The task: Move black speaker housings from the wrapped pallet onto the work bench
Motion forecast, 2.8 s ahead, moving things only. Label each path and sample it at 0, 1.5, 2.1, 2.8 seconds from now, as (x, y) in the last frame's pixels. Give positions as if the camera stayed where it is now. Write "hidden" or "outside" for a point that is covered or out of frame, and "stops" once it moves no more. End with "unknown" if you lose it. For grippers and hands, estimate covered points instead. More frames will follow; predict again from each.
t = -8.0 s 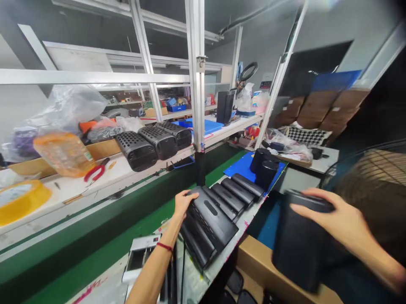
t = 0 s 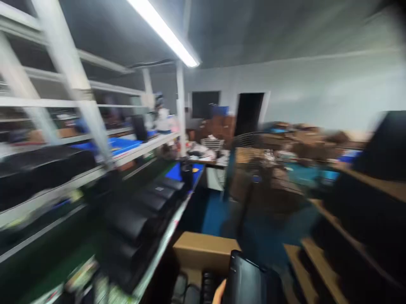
black speaker housing: (117, 245) (117, 245) (117, 245) (125, 254)

